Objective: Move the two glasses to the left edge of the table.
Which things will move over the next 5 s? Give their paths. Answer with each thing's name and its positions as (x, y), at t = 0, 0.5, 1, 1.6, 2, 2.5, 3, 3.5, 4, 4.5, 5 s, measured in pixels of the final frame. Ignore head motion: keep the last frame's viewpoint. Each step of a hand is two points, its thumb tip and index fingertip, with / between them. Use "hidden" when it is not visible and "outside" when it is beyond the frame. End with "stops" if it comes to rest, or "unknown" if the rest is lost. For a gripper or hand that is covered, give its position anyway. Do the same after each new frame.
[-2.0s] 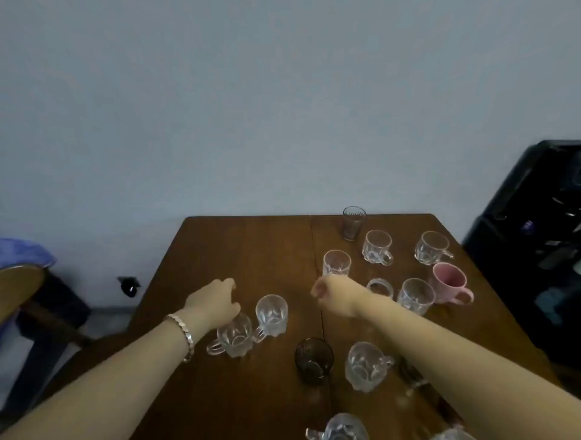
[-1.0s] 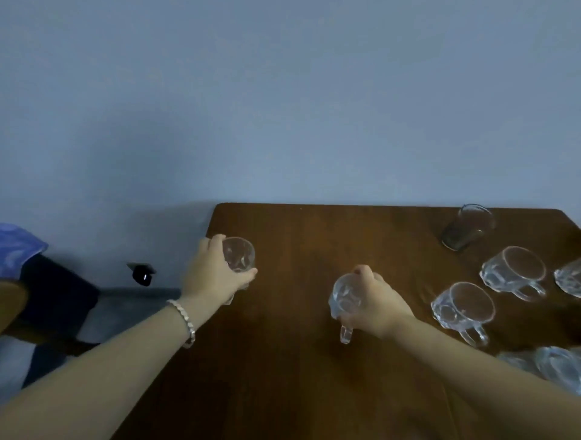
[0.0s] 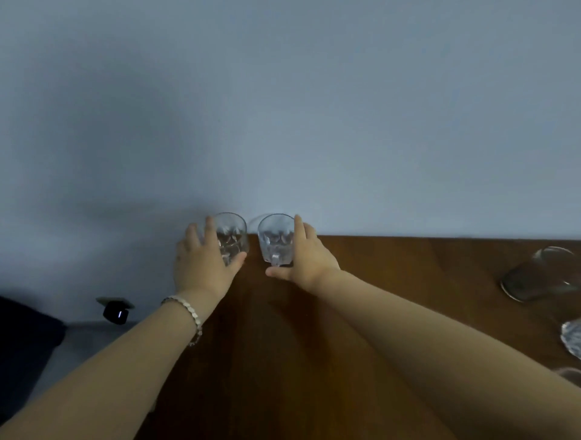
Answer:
dark ribbed glass: outside outside outside outside outside (345, 248) (334, 233) (327, 237) stops
clear glass mug: (568, 377) (568, 377) (557, 413) outside outside (437, 315) (366, 238) (373, 246) stops
left hand: (244, 254)/(209, 216) (378, 404)/(367, 389) outside outside outside (359, 270)/(334, 225) (343, 242)/(324, 207) (400, 331)/(389, 317) outside outside outside
right hand: (267, 271)/(297, 213) outside outside/(579, 381) outside outside (428, 338)/(444, 275) (365, 251)/(380, 210) (453, 371)/(435, 348) outside outside unknown

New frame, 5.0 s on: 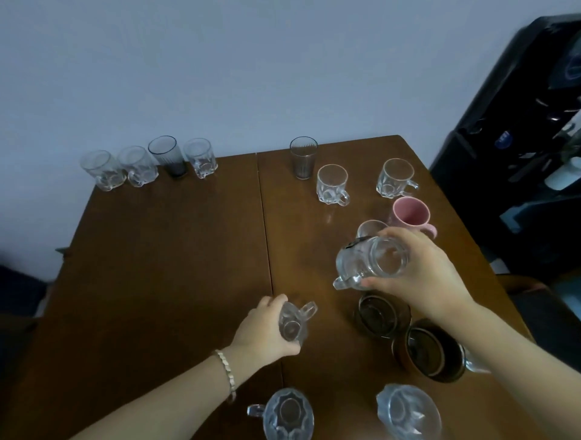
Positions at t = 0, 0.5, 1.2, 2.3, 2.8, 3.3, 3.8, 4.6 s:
clear glass mug: (293, 322) (95, 268) (95, 213) (87, 200) (88, 205) stops
glass jar mug: (369, 261) (203, 256) (144, 220) (123, 198) stops
wide smoky glass: (382, 314) (382, 314) (382, 314) (382, 314) (382, 314) (382, 314) (382, 314) (200, 240)
clear glass mug: (371, 230) (371, 230) (371, 230) (371, 230) (371, 230) (368, 239) (443, 228) (292, 246)
left hand: (300, 342)/(288, 292) (110, 276)/(108, 260) (82, 217)/(110, 198) (95, 210)/(70, 181) (180, 266)/(189, 260) (276, 303)/(279, 295) (364, 326)/(357, 269) (209, 255)/(182, 213)
right hand: (359, 285)/(372, 231) (192, 274)/(204, 230) (133, 228)/(140, 198) (108, 214)/(137, 185) (245, 280)/(253, 275) (350, 244)/(391, 222) (427, 242)/(456, 198) (270, 259)/(295, 213)

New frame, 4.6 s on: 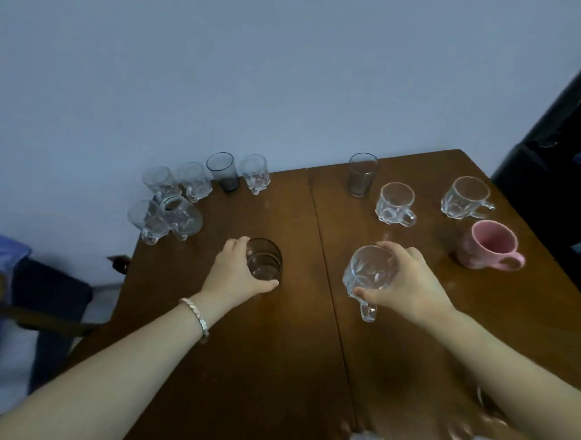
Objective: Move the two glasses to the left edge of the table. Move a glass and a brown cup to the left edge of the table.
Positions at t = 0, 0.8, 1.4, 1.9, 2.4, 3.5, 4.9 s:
wide smoky glass: (263, 261) (225, 203) (223, 203) (216, 208) stops
clear glass mug: (370, 275) (253, 210) stops
clear glass mug: outside outside outside outside outside (181, 384) (140, 261)
brown cup: (529, 401) (529, 401) (529, 401) (529, 401) (528, 395) (316, 383) (170, 252)
left hand: (280, 280)/(249, 235) (224, 210)/(206, 180) (222, 212)/(209, 181) (312, 308)/(313, 297) (373, 390)/(364, 370) (196, 403)/(163, 367) (137, 274)/(114, 252)
right hand: (351, 290)/(373, 239) (240, 217)/(262, 188) (262, 247)/(274, 236) (443, 338)/(444, 320) (513, 426)/(520, 351) (296, 423)/(311, 333) (166, 289)/(194, 255)

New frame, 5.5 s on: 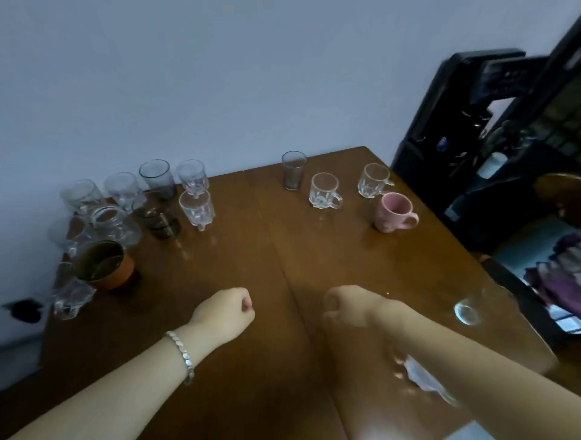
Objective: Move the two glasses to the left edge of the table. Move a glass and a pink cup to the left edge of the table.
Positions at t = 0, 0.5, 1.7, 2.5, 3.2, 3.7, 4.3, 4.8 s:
clear glass mug: (427, 377) (427, 377) (353, 336) (170, 250) (167, 250) (164, 258) stops
clear plain tumbler: (480, 307) (459, 308) (426, 318) (239, 275) (206, 246) stops
pink mug: (394, 212) (394, 212) (394, 212) (394, 212) (394, 212) (394, 212) (394, 210) (415, 201)
left hand: (252, 304)/(253, 302) (380, 303)/(379, 304) (372, 354)/(356, 304) (157, 259)/(166, 224) (164, 257)/(168, 231) (286, 254)/(284, 251) (354, 208)/(345, 201) (337, 191)/(315, 170)
right hand: (324, 313)/(324, 300) (476, 324)/(465, 285) (441, 333)/(442, 289) (211, 281)/(228, 246) (194, 256)/(212, 222) (362, 249)/(357, 240) (399, 223)/(393, 192) (412, 211)/(415, 181)

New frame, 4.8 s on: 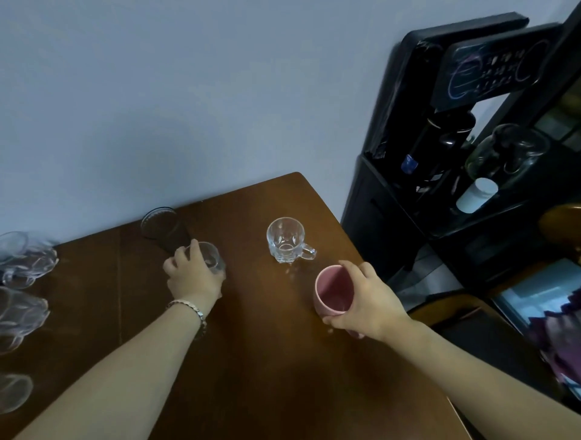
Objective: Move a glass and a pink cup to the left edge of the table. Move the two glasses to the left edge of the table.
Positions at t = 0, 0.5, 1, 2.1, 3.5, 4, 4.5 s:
clear glass mug: (208, 260) (175, 389) outside outside hidden hidden hidden
pink mug: (334, 292) (268, 340) outside outside hidden hidden outside
gray ribbed glass: (165, 230) (165, 230) (165, 230) (165, 230) (165, 230) (170, 226) (136, 360)
clear glass mug: (287, 239) (287, 239) (287, 239) (287, 239) (277, 240) (274, 240) (231, 313)
left hand: (223, 271)/(191, 239) (188, 412)/(168, 345) outside outside (213, 278)/(216, 271) (187, 223)/(149, 207) (158, 369)/(119, 323)
right hand: (320, 318)/(336, 256) (245, 390)/(268, 300) outside outside (277, 256)/(265, 218) (265, 255)/(272, 214) (216, 338)/(228, 273)

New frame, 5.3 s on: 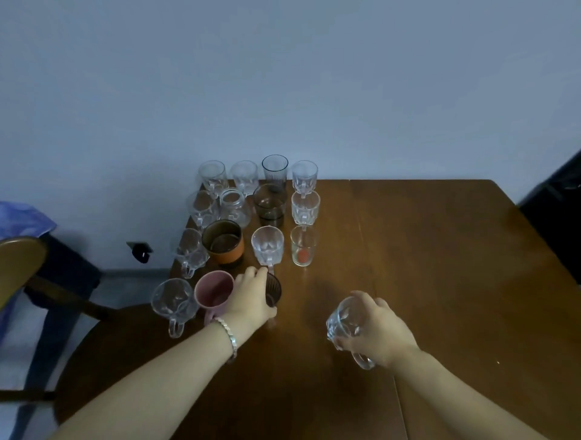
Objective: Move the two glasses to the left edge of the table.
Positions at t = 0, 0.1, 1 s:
clear glass mug: (348, 324) (336, 322) (307, 292)
left hand: (276, 306)/(264, 265) (275, 303)/(263, 263) (287, 298)/(273, 265)
right hand: (334, 336)/(345, 290) (324, 333)/(338, 289) (330, 341)/(338, 325)

